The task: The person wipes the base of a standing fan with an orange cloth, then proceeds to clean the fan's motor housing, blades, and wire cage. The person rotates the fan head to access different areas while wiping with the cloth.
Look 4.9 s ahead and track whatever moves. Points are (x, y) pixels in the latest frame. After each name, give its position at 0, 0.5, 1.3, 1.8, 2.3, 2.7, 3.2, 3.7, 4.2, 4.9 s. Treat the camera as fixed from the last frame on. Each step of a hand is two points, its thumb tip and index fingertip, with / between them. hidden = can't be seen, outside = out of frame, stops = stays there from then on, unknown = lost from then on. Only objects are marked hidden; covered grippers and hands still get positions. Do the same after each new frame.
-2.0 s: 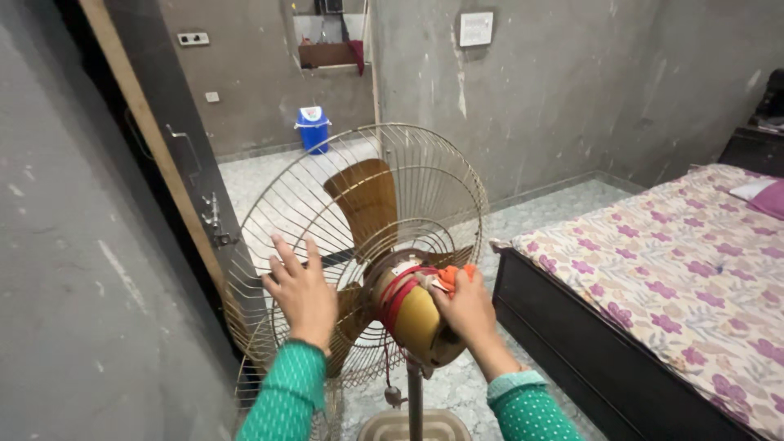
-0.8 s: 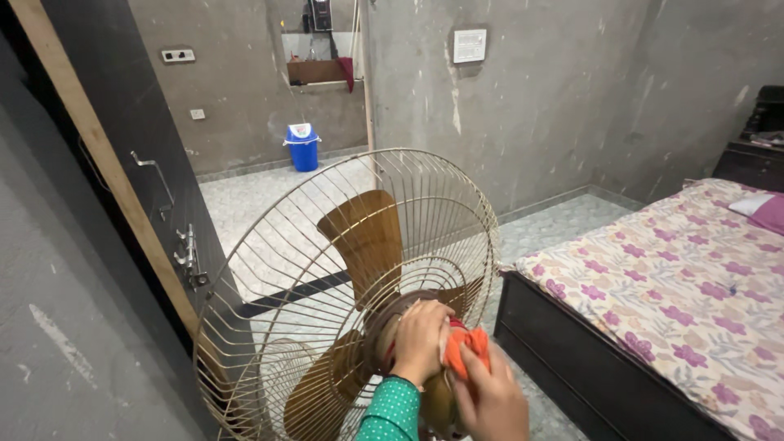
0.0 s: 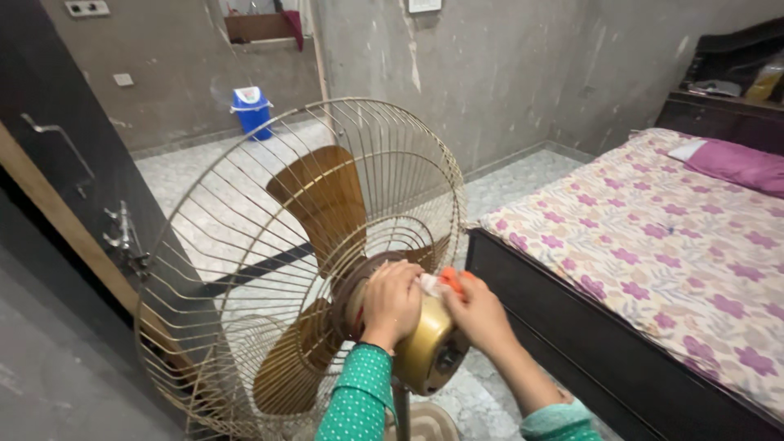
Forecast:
orange cloth: (448, 282) (433, 287) (427, 312) (463, 292) (424, 303) (472, 300) (454, 327) (445, 296) (424, 413) (422, 307)
right hand: (446, 291)/(450, 280) (421, 317)/(433, 294) (415, 348)/(427, 312) (464, 288)/(450, 294) (415, 340)/(425, 306) (477, 295)/(461, 298) (431, 356)/(447, 329) (432, 316)/(445, 296) (436, 379)/(419, 370) (420, 325)/(430, 314)

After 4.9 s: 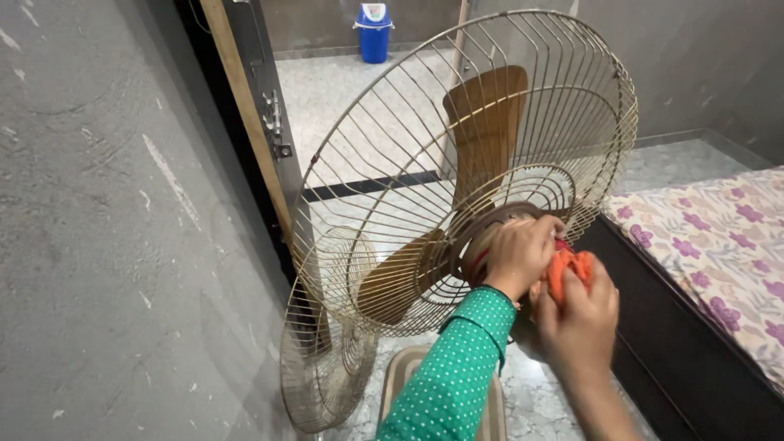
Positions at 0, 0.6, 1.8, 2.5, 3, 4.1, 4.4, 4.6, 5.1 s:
orange cloth: (568, 271) (572, 251) (566, 225) (581, 245) (559, 283) (549, 264) (540, 220) (533, 213) (558, 269)
left hand: (554, 233)/(559, 230) (559, 229)/(558, 227) (573, 233)/(562, 239) (563, 228)/(542, 184) (552, 229)/(533, 188) (459, 187)/(437, 128) stops
right hand: (561, 288)/(576, 281) (555, 281)/(577, 249) (562, 261)/(569, 244) (568, 275)/(584, 249) (528, 226)/(538, 208) (488, 291)/(469, 272) (532, 223)/(549, 220) (520, 216)/(537, 212) (490, 303)/(472, 278)

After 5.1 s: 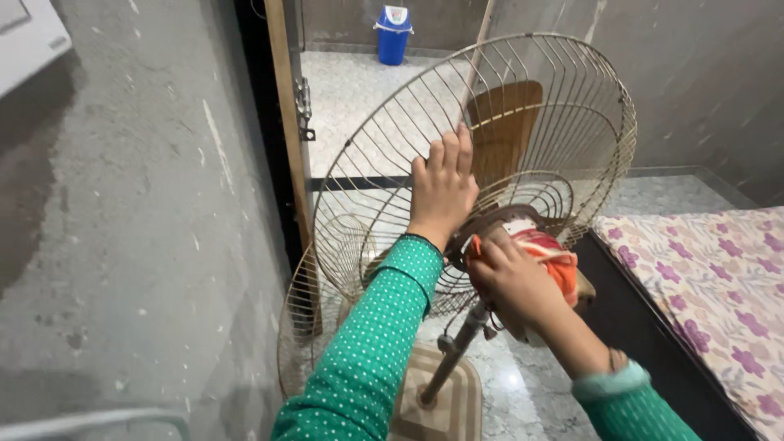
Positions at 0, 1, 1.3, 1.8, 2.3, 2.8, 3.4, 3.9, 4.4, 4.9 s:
orange cloth: (550, 263) (534, 221) (530, 210) (490, 211) (528, 211) (507, 216) (511, 222) (517, 214) (475, 258) (473, 243)
right hand: (487, 288)/(474, 264) (448, 237)/(468, 211) (547, 178)/(560, 184) (492, 212)/(505, 194) (550, 185)/(559, 187) (512, 196)/(529, 189) (524, 191)/(538, 181) (534, 190)/(550, 192) (467, 222)/(481, 206) (484, 212)/(499, 201)

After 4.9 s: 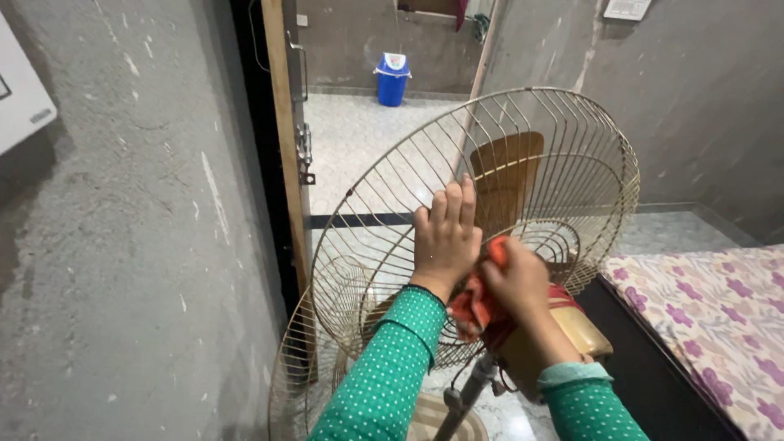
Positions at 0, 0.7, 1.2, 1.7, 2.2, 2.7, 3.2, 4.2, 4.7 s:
orange cloth: (478, 294) (482, 293) (468, 287) (461, 300) (526, 261) (531, 260) (507, 303) (567, 327) (585, 301)
right hand: (488, 262)/(504, 250) (499, 256)/(509, 248) (466, 287)/(473, 270) (473, 300)/(472, 282) (509, 289)/(528, 259) (516, 285)/(529, 272) (466, 346)/(480, 330) (547, 358)/(557, 337) (584, 293)/(583, 289)

